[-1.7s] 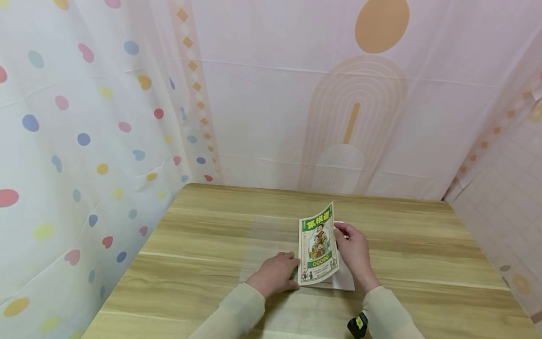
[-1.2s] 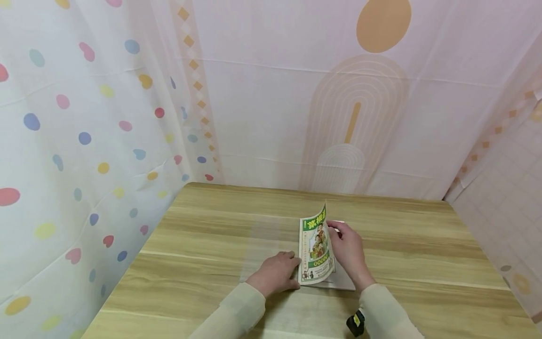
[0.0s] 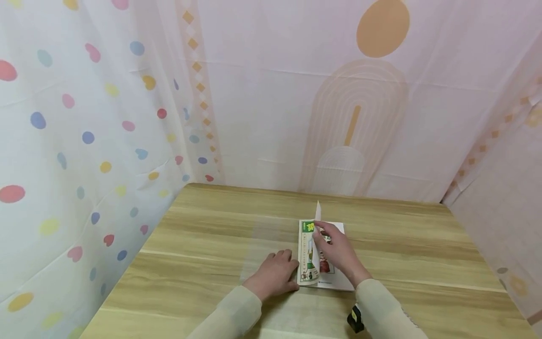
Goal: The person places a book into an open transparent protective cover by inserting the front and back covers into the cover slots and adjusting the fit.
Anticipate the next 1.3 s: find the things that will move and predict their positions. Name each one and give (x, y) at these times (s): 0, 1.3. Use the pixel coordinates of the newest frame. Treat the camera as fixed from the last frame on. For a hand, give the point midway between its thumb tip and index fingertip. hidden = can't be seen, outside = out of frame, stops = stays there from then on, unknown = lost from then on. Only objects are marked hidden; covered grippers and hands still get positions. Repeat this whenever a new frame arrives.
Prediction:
left hand: (286, 275) (268, 253)
right hand: (301, 226) (287, 234)

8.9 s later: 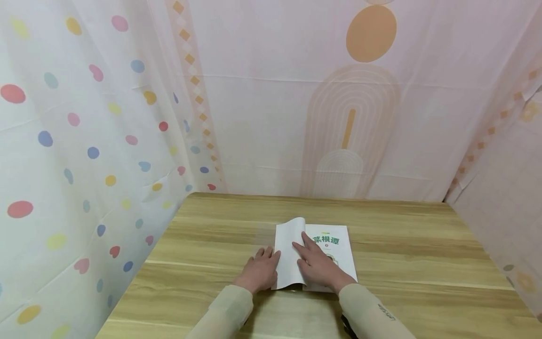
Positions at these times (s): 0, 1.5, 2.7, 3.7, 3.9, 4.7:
right hand: (283, 249) (277, 259) (278, 262) (277, 257) (279, 258) (319, 250)

